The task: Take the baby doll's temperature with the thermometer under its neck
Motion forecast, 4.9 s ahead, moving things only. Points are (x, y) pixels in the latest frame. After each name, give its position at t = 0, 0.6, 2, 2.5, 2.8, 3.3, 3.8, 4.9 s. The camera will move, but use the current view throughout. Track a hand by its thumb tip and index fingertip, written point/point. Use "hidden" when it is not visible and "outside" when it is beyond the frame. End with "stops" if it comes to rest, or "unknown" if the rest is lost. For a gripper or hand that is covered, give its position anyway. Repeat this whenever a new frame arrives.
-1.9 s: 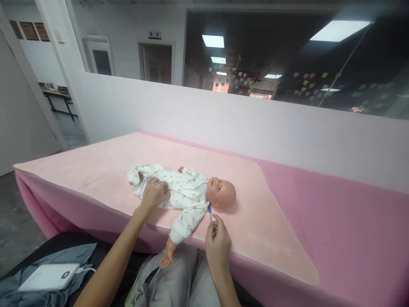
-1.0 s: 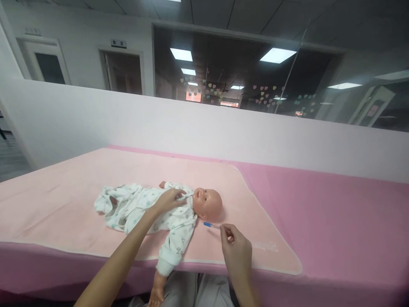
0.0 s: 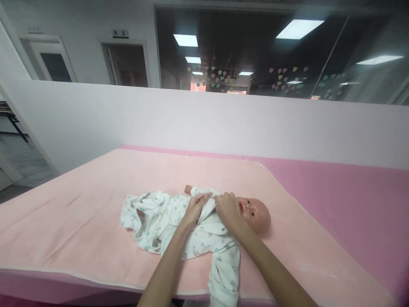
right hand: (220, 201)/(216, 206) (229, 221)/(226, 225) (267, 193)/(255, 194) (267, 193)/(255, 194) (262, 195)/(251, 197) (263, 195)/(253, 196) (265, 195)/(255, 198) (212, 202)/(208, 199)

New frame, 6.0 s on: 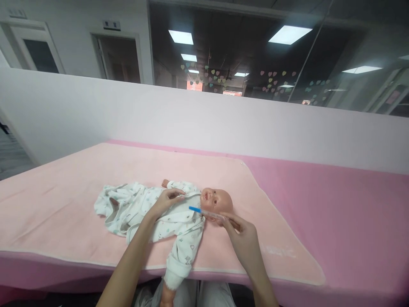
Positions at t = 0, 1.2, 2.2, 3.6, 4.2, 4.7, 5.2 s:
glass thermometer with blue end: (206, 213) (219, 239) stops
left hand: (184, 197)/(185, 194) (183, 198)/(182, 198) (186, 211)/(187, 204) (185, 207)/(188, 196) (183, 206)/(189, 196) (184, 204)/(188, 197) (173, 216)/(171, 204)
right hand: (222, 216)/(219, 214) (188, 208)/(183, 202) (191, 207)/(188, 205) (189, 207)/(187, 205) (189, 206)/(187, 204) stops

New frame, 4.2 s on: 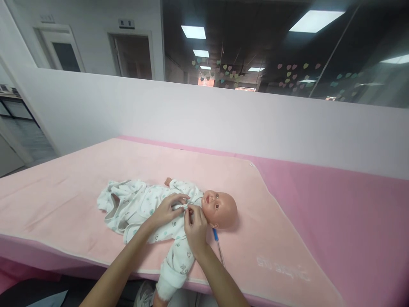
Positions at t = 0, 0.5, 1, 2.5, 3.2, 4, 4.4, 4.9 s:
left hand: (183, 208)/(190, 197) (184, 207)/(188, 199) (171, 218)/(170, 206) (171, 214)/(174, 212) (166, 215)/(171, 214) (162, 212)/(162, 208) (156, 218)/(158, 211) (155, 217)/(156, 206)
right hand: (189, 210)/(186, 207) (190, 210)/(185, 205) (189, 211)/(183, 205) (179, 211)/(174, 212) (179, 212)/(174, 213) (178, 214)/(174, 207) (162, 217)/(156, 209) (162, 215)/(156, 211)

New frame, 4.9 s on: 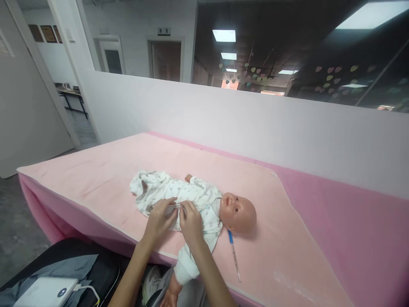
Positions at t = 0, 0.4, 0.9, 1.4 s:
left hand: (177, 208)/(178, 198) (177, 209)/(180, 197) (174, 208)/(175, 206) (172, 208)/(176, 207)

